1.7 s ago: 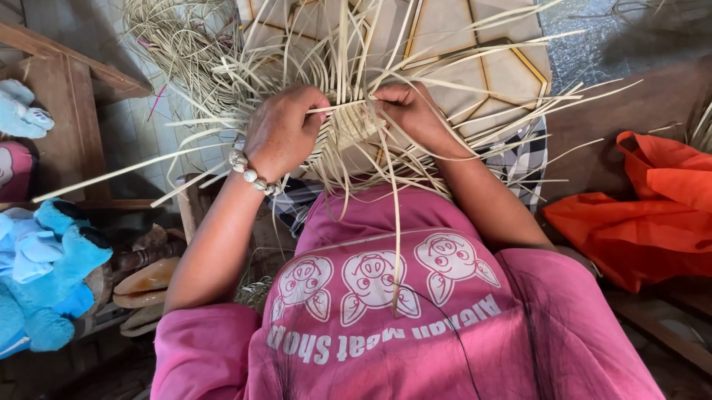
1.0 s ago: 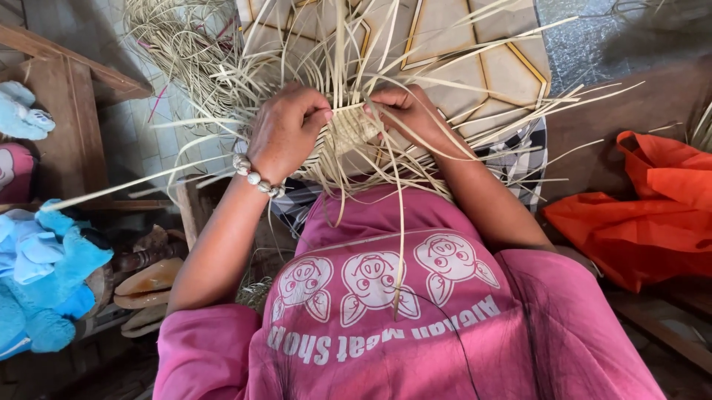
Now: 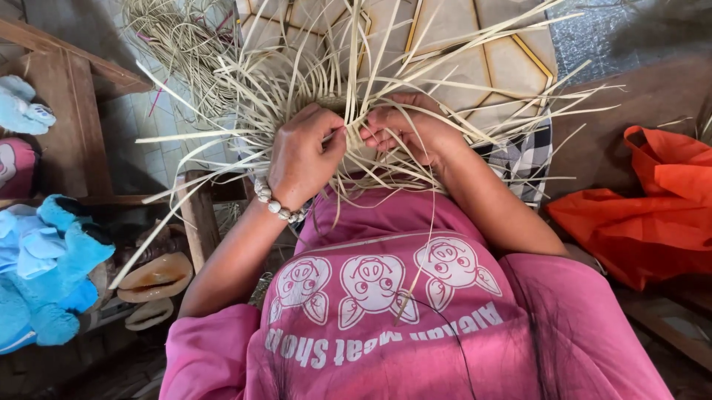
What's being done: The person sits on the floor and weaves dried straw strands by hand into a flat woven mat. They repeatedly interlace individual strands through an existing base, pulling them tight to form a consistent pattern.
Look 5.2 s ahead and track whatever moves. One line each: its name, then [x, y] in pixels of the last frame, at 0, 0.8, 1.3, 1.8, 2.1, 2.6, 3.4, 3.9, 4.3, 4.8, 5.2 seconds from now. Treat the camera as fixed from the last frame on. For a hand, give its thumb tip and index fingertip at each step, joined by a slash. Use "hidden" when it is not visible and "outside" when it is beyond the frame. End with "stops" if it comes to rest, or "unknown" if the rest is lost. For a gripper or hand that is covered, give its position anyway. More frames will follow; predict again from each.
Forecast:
left hand: [344, 128]/[343, 129] [351, 131]/[351, 133] [356, 133]/[358, 136] [351, 127]/[352, 123] [353, 126]/[354, 124] [353, 130]/[359, 128] [352, 132]/[357, 126] [344, 125]/[349, 117] [330, 122]/[344, 123] [348, 126]/[350, 125] [344, 117]/[348, 120]
right hand: [367, 116]/[369, 118] [365, 126]/[364, 132] [377, 126]/[382, 128] [387, 122]/[382, 112] [375, 128]/[364, 116] [353, 110]/[354, 105] [359, 161]/[359, 153] [367, 145]/[365, 137] [358, 149]/[361, 149] [359, 158]/[358, 146] [368, 145]/[364, 132]

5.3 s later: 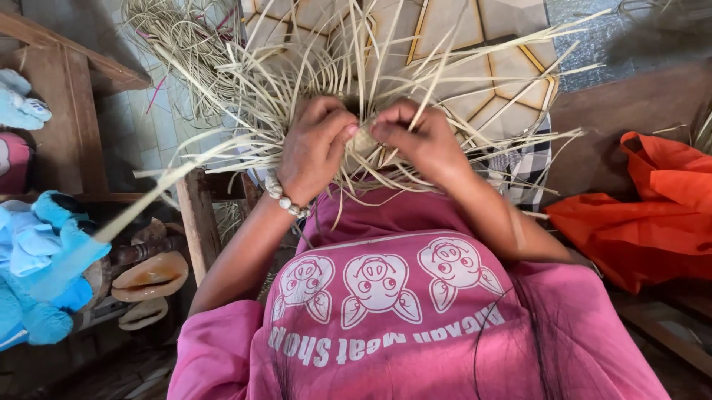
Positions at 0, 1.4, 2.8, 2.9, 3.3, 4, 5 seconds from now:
right hand: [373, 130]/[371, 124] [377, 124]/[375, 122] [421, 88]/[419, 88] [431, 92]/[446, 88] [369, 118]/[365, 102] [407, 101]/[415, 97] [381, 153]/[382, 144]

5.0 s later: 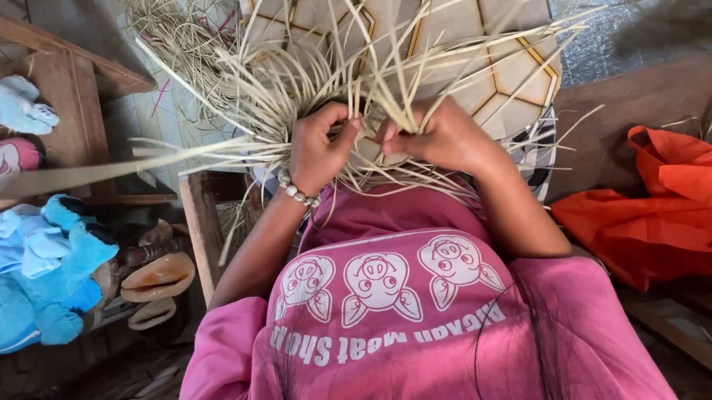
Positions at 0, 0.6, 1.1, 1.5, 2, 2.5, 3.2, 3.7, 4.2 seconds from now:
partly woven straw piece with loose strands: [356, 120] [358, 118] [359, 121] [362, 118] [358, 120] [359, 118] [360, 113] [350, 105] [344, 103]
left hand: [356, 122]/[359, 120] [360, 112]/[361, 117] [369, 127]/[359, 130] [362, 117]/[356, 127] [364, 125]/[357, 130] [360, 113]/[356, 122] [362, 115]/[356, 110] [350, 98]/[353, 91] [344, 91]/[343, 83]
right hand: [379, 152]/[379, 143] [376, 138]/[372, 133] [423, 87]/[413, 88] [380, 120]/[376, 112] [389, 87]/[387, 92] [385, 141]/[388, 135] [384, 93]/[376, 91] [363, 105]/[360, 90] [367, 96]/[368, 102]

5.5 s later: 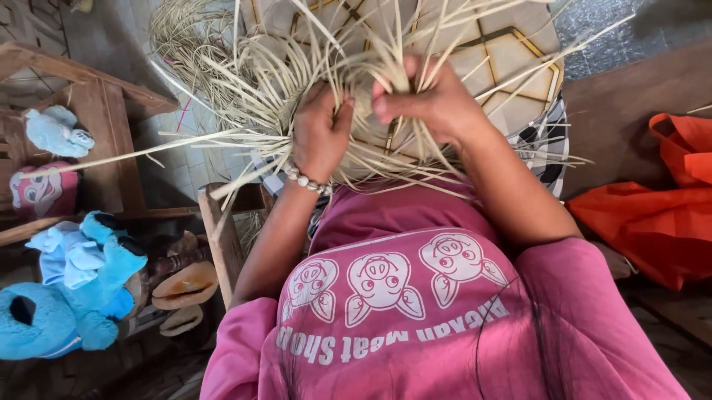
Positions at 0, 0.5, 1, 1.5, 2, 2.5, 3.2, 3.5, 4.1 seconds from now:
partly woven straw piece with loose strands: [349, 108] [352, 107] [351, 108] [350, 106] [317, 101] [322, 89] [327, 111] [315, 98] [307, 113]
left hand: [349, 100]/[343, 103] [350, 101]/[345, 91] [353, 107]/[338, 92] [352, 99]/[352, 92] [347, 86]/[340, 95] [348, 71]/[335, 86] [230, 52]/[228, 92] [175, 71]/[183, 61] [318, 117]/[318, 117]
right hand: [374, 110]/[374, 99] [358, 98]/[357, 86] [342, 86]/[347, 88] [375, 93]/[378, 98] [429, 200]/[439, 195] [364, 136]/[383, 124] [370, 137]/[378, 132] [367, 126]/[379, 118] [328, 106]/[312, 93]

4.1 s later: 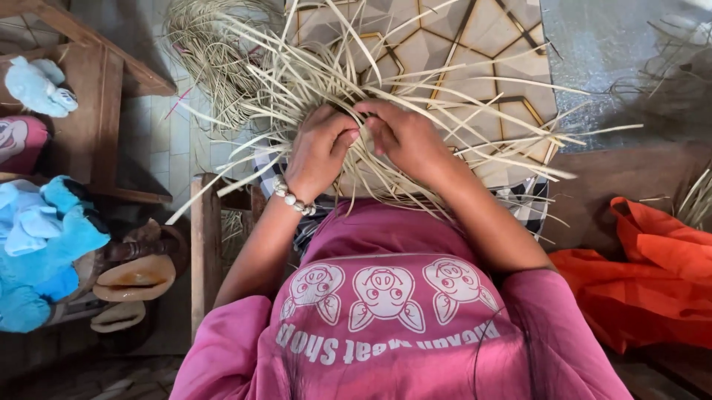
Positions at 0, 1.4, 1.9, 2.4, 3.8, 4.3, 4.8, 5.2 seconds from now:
partly woven straw piece with loose strands: [354, 124] [361, 108] [439, 109] [376, 84] [346, 113] [346, 113] [343, 110] [348, 114]
left hand: [358, 130]/[358, 131] [382, 124]/[385, 121] [459, 126]/[455, 133] [387, 87]/[387, 84] [330, 145]/[310, 150] [344, 116]/[344, 102] [351, 112]/[336, 114] [358, 131]/[345, 125]
right hand: [370, 123]/[358, 108] [382, 112]/[376, 109] [472, 73]/[472, 67] [399, 108]/[396, 102] [318, 191]/[305, 188] [304, 204]/[295, 195] [344, 139]/[331, 124] [383, 108]/[366, 99]

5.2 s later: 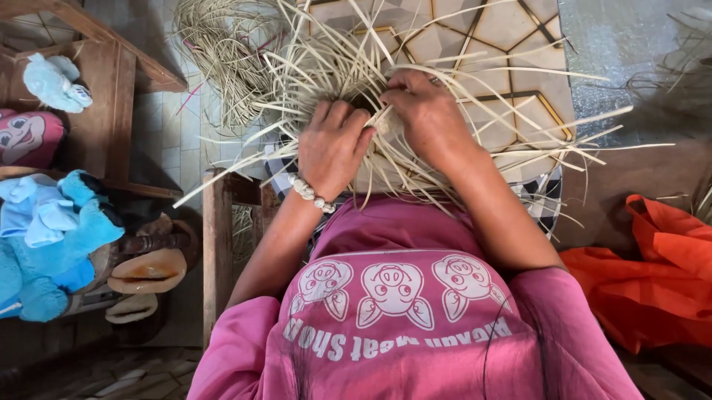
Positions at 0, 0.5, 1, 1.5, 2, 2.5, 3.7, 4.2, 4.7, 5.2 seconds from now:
partly woven straw piece with loose strands: [365, 111] [365, 112] [359, 113] [352, 119] [352, 133] [350, 123] [372, 130] [372, 136] [370, 133] [364, 134]
left hand: [374, 129]/[361, 123] [365, 116]/[369, 117] [365, 115]/[363, 118] [357, 119]/[352, 127] [318, 118]/[323, 112] [366, 129]/[361, 131] [379, 145]/[377, 148] [379, 147]/[380, 150] [378, 144]/[384, 139] [378, 143]/[380, 138]
right hand: [400, 106]/[383, 96] [379, 113]/[379, 109] [376, 119]/[378, 115] [360, 119]/[366, 123] [373, 118]/[375, 119] [370, 122]/[371, 120] [395, 122]/[399, 131] [382, 136]/[390, 145] [388, 146]/[385, 139] [378, 125]/[381, 125]

